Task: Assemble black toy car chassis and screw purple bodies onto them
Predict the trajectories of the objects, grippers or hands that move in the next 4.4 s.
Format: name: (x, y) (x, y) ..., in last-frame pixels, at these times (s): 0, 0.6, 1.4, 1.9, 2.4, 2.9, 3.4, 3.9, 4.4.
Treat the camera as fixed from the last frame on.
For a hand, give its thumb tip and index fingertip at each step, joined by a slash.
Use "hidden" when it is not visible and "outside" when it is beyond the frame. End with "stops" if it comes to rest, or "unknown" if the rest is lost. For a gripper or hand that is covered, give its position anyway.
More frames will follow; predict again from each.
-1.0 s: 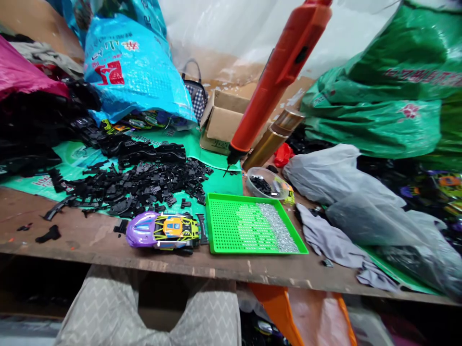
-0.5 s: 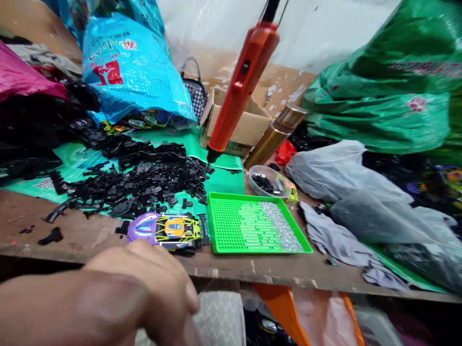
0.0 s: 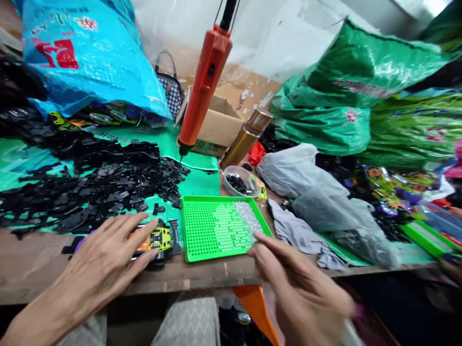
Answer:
purple and yellow toy car with black spoiler: (134, 244) (142, 246) (147, 245) (140, 245) (145, 241) (144, 244) stops
red electric screwdriver: (204, 88) (204, 88) (204, 88) (215, 72) (277, 133) (284, 153) (283, 158) (285, 156) (283, 151)
left hand: (150, 247)/(156, 222) (147, 249)/(143, 225) (149, 264)/(144, 224) (151, 256)/(146, 222) (166, 248)/(168, 223) stops
right hand: (254, 254)/(254, 240) (206, 215)/(201, 215) (189, 206)/(185, 206) (170, 88)/(191, 90) (220, 165)/(233, 153) (227, 178)/(239, 174) (227, 181)/(238, 172) (229, 180)/(240, 171) (222, 181)/(234, 172)

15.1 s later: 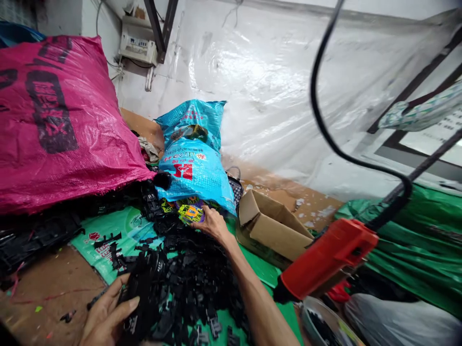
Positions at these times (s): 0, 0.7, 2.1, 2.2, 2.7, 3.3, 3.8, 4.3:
purple and yellow toy car body: (192, 214) (204, 318) outside outside outside outside outside outside
black toy car chassis: hidden (177, 320) outside outside outside outside outside outside
right hand: (198, 218)/(203, 211) outside/(205, 309) outside outside outside outside/(238, 341) outside outside

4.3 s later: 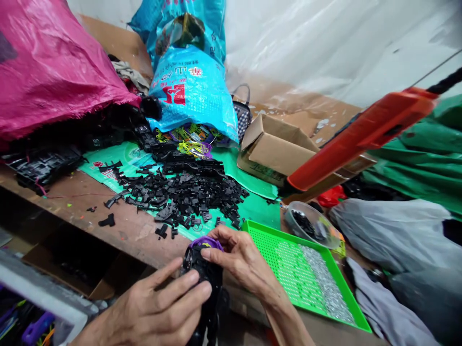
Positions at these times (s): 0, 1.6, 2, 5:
purple and yellow toy car body: (207, 245) (118, 208) hidden (224, 304)
black toy car chassis: (205, 293) (115, 250) hidden outside
small black plastic bumper piece: hidden (162, 202) (173, 214) hidden
left hand: (178, 310)/(201, 320) (100, 232)/(132, 209) unknown
right hand: (202, 251)/(208, 254) (157, 208)/(165, 210) (167, 217)/(175, 194) (234, 339)/(225, 311)

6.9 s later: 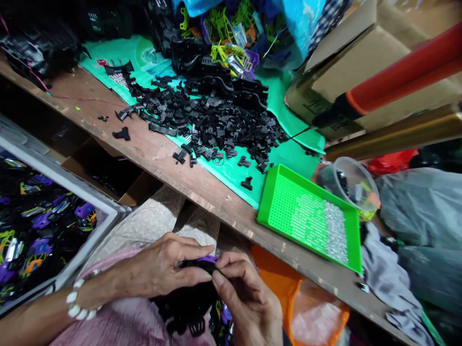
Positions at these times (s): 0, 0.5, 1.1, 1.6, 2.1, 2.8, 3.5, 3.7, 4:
purple and yellow toy car body: (207, 259) (208, 257) (209, 245) (206, 245) (223, 223) (211, 226) (210, 199) (210, 195) (212, 165)
black toy car chassis: (186, 302) (178, 299) (177, 285) (176, 289) (207, 264) (229, 200) (221, 170) (220, 164) (228, 167)
small black plastic bumper piece: hidden hidden (204, 251) (203, 251) (223, 229) (257, 163) (230, 133) (228, 128) (234, 135)
left hand: (208, 275)/(219, 256) (206, 259)/(206, 274) (203, 238)/(208, 250) (200, 237)/(198, 253) (223, 231)/(225, 228) (251, 154)/(253, 162) (220, 138)/(231, 145) (215, 133)/(218, 135) (217, 139)/(234, 144)
right hand: (218, 274)/(218, 283) (210, 264)/(213, 274) (212, 261)/(210, 245) (209, 259)/(205, 248) (234, 235)/(227, 228) (274, 160)/(259, 167) (259, 174)/(254, 184) (271, 182)/(268, 179) (234, 203)/(225, 191)

